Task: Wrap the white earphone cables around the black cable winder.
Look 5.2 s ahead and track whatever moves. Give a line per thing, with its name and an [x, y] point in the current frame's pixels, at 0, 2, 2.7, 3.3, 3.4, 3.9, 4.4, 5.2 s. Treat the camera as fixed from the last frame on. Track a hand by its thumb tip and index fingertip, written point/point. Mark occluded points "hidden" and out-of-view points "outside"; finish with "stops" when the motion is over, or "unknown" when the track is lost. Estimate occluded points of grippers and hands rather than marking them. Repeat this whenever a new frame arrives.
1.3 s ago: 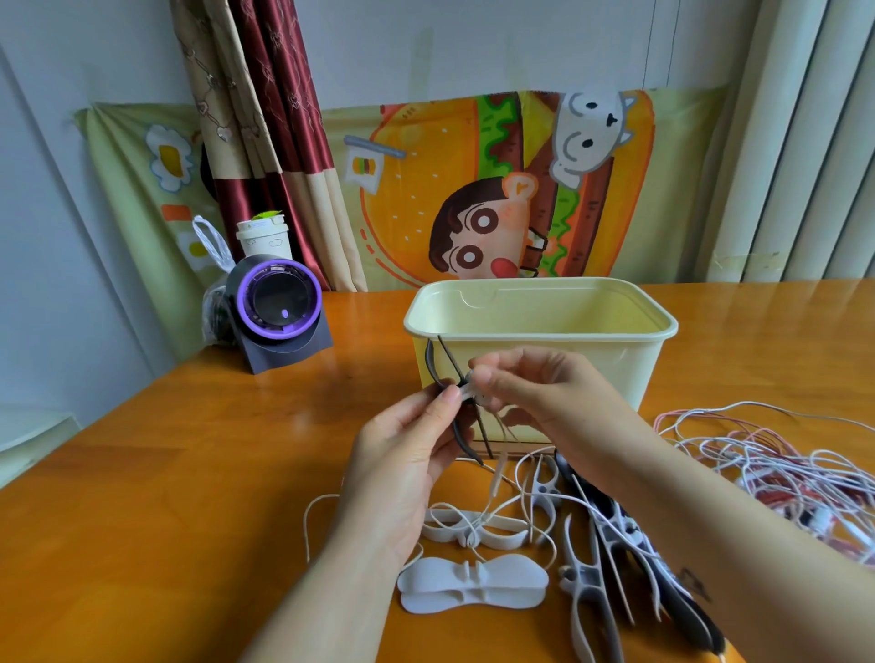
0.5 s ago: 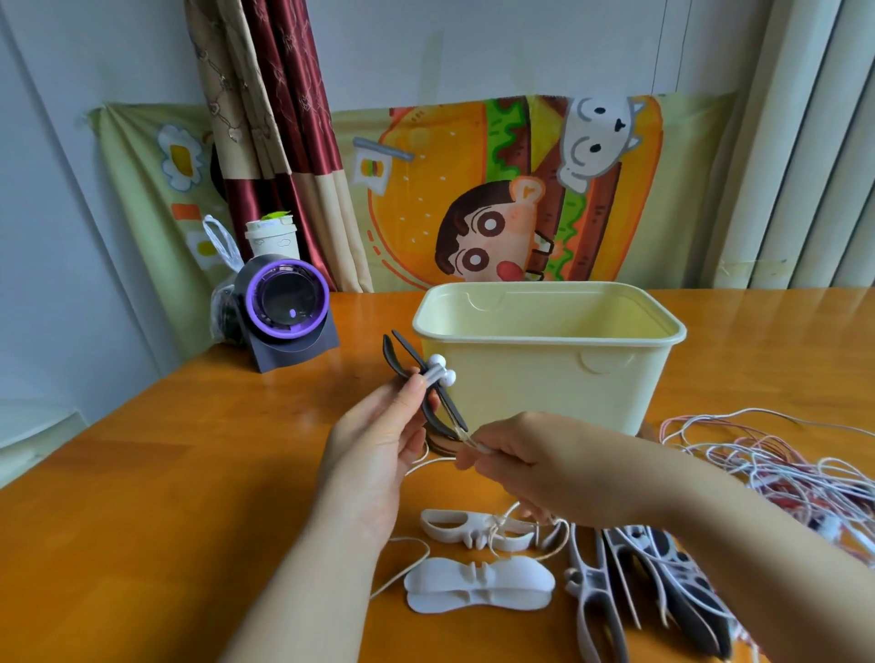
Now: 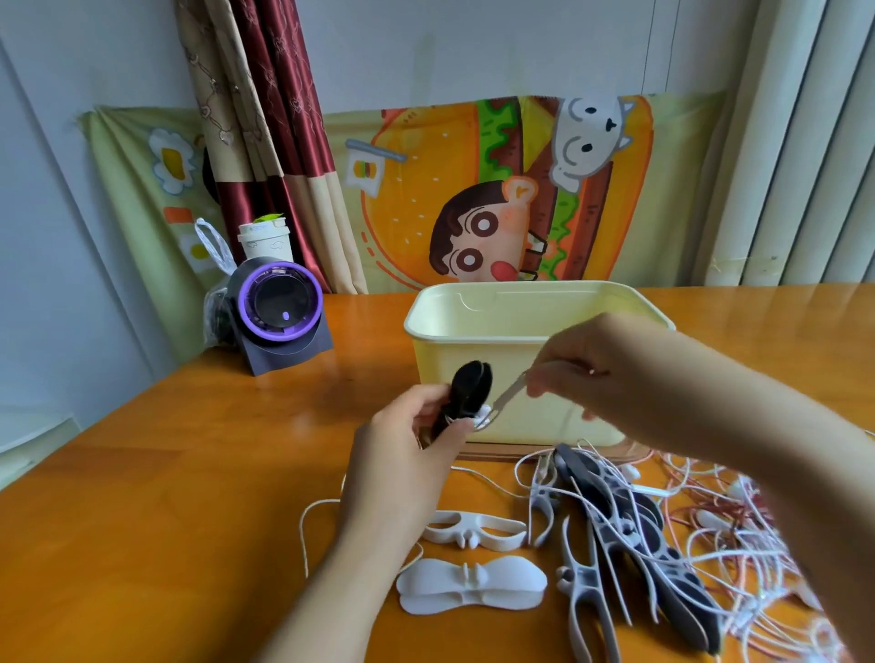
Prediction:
black cable winder: [461, 407] [412, 375] [452, 395] [525, 439] [504, 408] [418, 381] [449, 394] [490, 395]
white wired earphones: [479, 416] [419, 363] [468, 400] [546, 452] [530, 418] [425, 370] [467, 397] [511, 406]
left hand: [469, 416]/[473, 387] [402, 374]/[420, 350] [462, 402]/[459, 375] [543, 456]/[538, 416] [533, 440]/[522, 394] [417, 381]/[429, 358] [462, 397]/[456, 373] [510, 416]/[511, 368]
right hand: [523, 366]/[517, 395] [458, 425]/[482, 479] [508, 372]/[534, 427] [523, 321]/[535, 365] [501, 351]/[520, 399] [458, 424]/[466, 465] [481, 391]/[482, 424] [480, 393]/[481, 404]

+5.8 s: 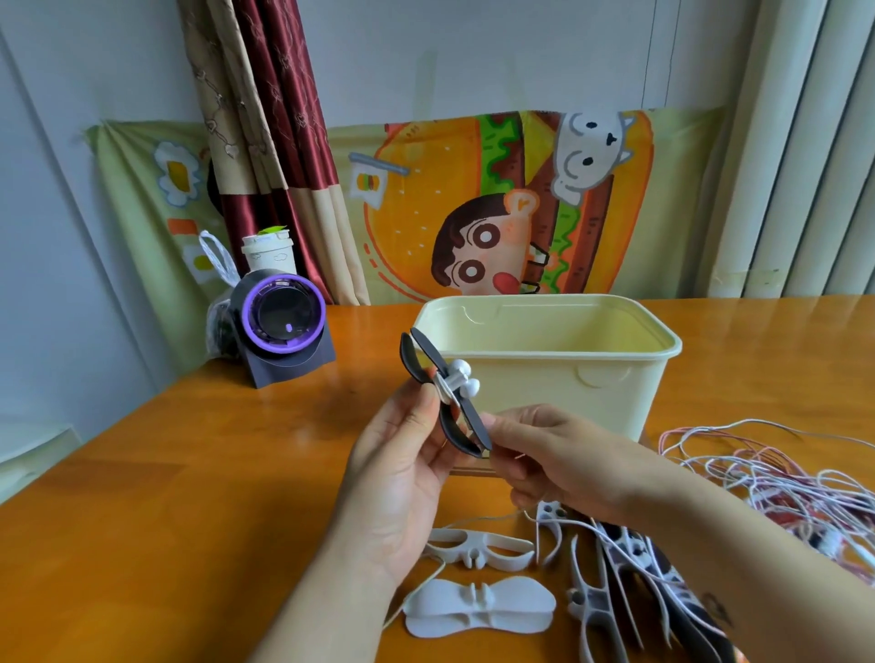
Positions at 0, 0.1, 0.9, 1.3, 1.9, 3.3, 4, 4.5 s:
black cable winder: [446, 392] [451, 395] [429, 402] [450, 407] [520, 458] [454, 414] [466, 421] [502, 437]
white wired earphones: [455, 384] [461, 388] [436, 390] [468, 405] [538, 461] [467, 415] [475, 414] [516, 435]
left hand: [435, 385]/[461, 364] [441, 388]/[467, 369] [425, 394]/[438, 374] [474, 402]/[455, 393] [521, 455]/[531, 432] [451, 408]/[456, 391] [462, 413]/[470, 398] [499, 437]/[506, 412]
right hand: [474, 412]/[479, 459] [477, 422]/[481, 472] [472, 439]/[477, 465] [471, 448]/[486, 487] [516, 377]/[546, 391] [474, 442]/[471, 456] [495, 391]/[483, 421] [507, 363]/[514, 381]

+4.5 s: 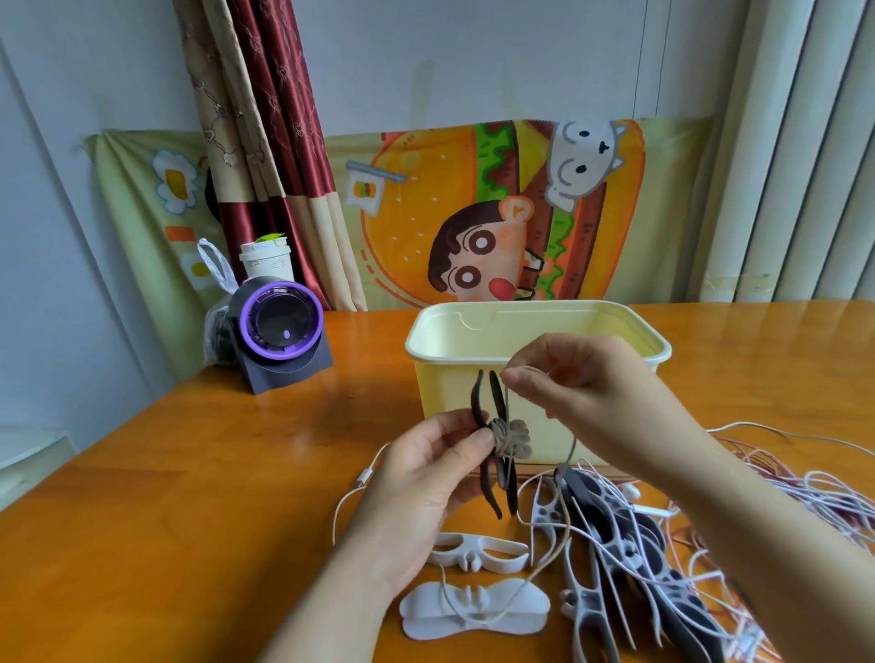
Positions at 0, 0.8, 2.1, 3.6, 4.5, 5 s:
black cable winder: [495, 442] [421, 399] [496, 460] [493, 424] [466, 419] [529, 449]
white wired earphones: [509, 439] [428, 390] [508, 458] [506, 423] [477, 419] [542, 453]
left hand: [492, 441]/[499, 417] [411, 400]/[427, 385] [490, 444]/[500, 431] [502, 439]/[510, 396] [466, 419]/[466, 394] [526, 455]/[533, 417]
right hand: [500, 369]/[506, 387] [455, 453]/[451, 486] [480, 412]/[475, 431] [478, 409]/[494, 434] [486, 404]/[483, 424] [503, 361]/[515, 393]

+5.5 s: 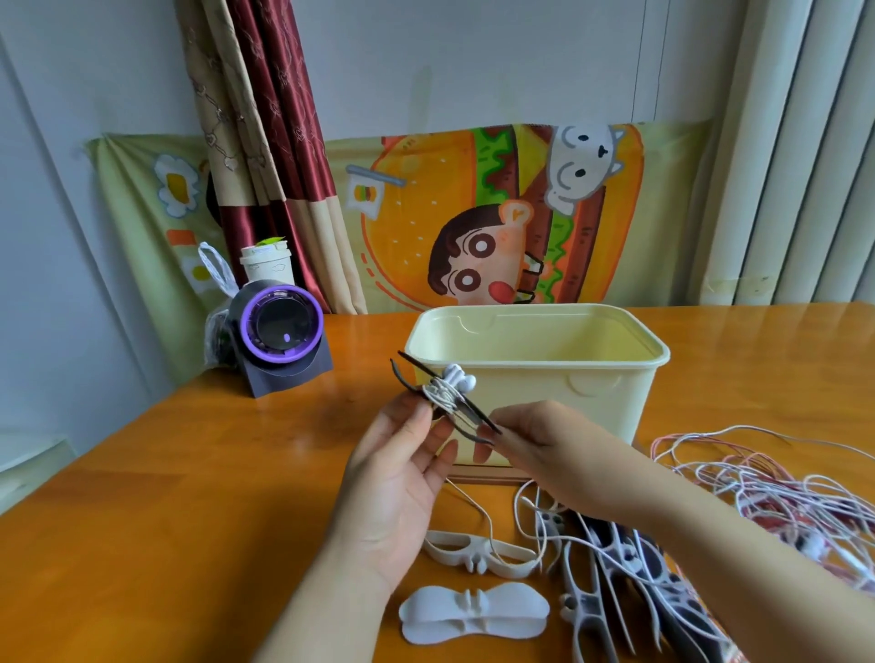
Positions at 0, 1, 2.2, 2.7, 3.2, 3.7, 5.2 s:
black cable winder: [443, 396] [514, 462] [517, 478] [480, 431] [432, 408] [520, 474] [497, 504]
white wired earphones: [447, 388] [527, 464] [530, 479] [485, 428] [440, 403] [532, 477] [507, 507]
left hand: [434, 410]/[437, 384] [507, 465]/[519, 421] [509, 475]/[530, 444] [485, 457]/[489, 398] [424, 411]/[431, 386] [516, 473]/[530, 436] [499, 498]/[528, 481]
right hand: [476, 421]/[474, 460] [507, 372]/[523, 409] [508, 358]/[539, 389] [481, 409]/[512, 448] [456, 440]/[469, 465] [519, 359]/[556, 389] [660, 277]/[651, 308]

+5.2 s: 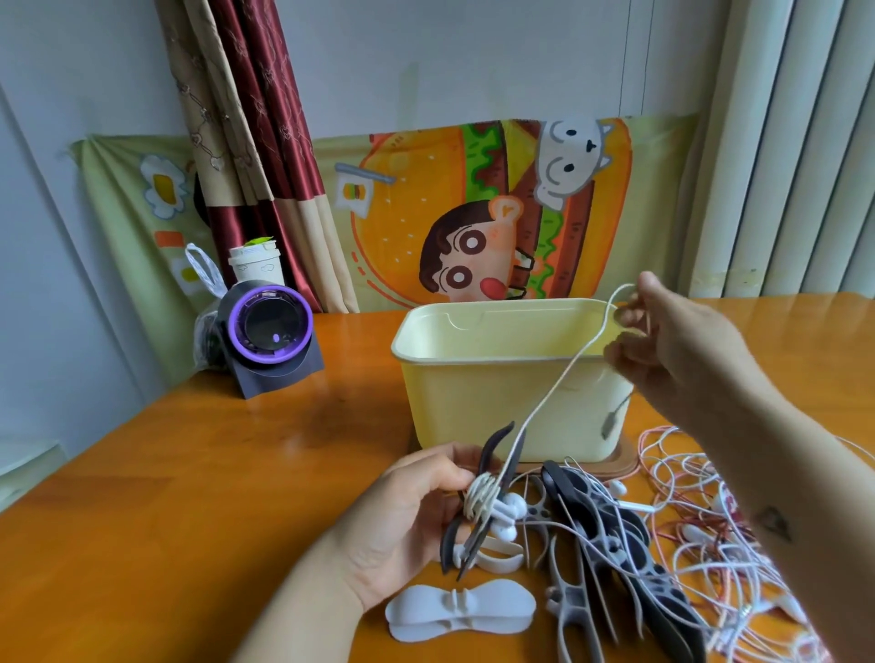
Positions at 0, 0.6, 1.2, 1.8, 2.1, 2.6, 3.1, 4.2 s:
black cable winder: [480, 499] [400, 398] [411, 401] [472, 448] [497, 458] [415, 392] [421, 404] [495, 449]
white wired earphones: [491, 502] [399, 389] [420, 394] [485, 448] [509, 461] [418, 385] [426, 397] [505, 446]
left hand: [481, 493]/[511, 476] [397, 422]/[416, 371] [405, 404]/[412, 380] [462, 436]/[475, 417] [483, 455]/[499, 426] [415, 395]/[421, 369] [409, 408]/[419, 385] [481, 450]/[493, 410]
right hand: [641, 271]/[632, 302] [473, 377]/[462, 403] [438, 432]/[468, 458] [494, 333]/[491, 371] [540, 306]/[534, 341] [451, 434]/[469, 465] [458, 440]/[454, 450] [469, 403]/[498, 434]

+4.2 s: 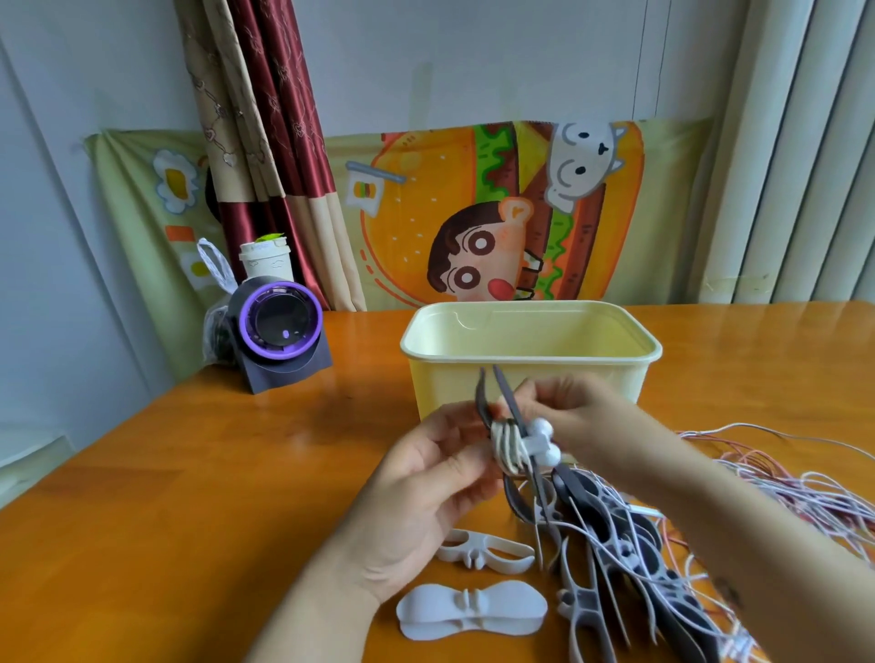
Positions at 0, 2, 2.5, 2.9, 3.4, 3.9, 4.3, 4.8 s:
black cable winder: [511, 450] [472, 448] [468, 441] [465, 436] [460, 430] [466, 426] [466, 427] [476, 439]
white wired earphones: [521, 447] [462, 433] [464, 441] [463, 430] [458, 425] [461, 420] [459, 419] [486, 438]
right hand: [484, 403]/[512, 435] [470, 421]/[455, 412] [477, 440]/[458, 438] [466, 424]/[442, 418] [459, 435]/[453, 375] [462, 429]/[452, 396] [465, 427]/[454, 395] [475, 398]/[463, 410]

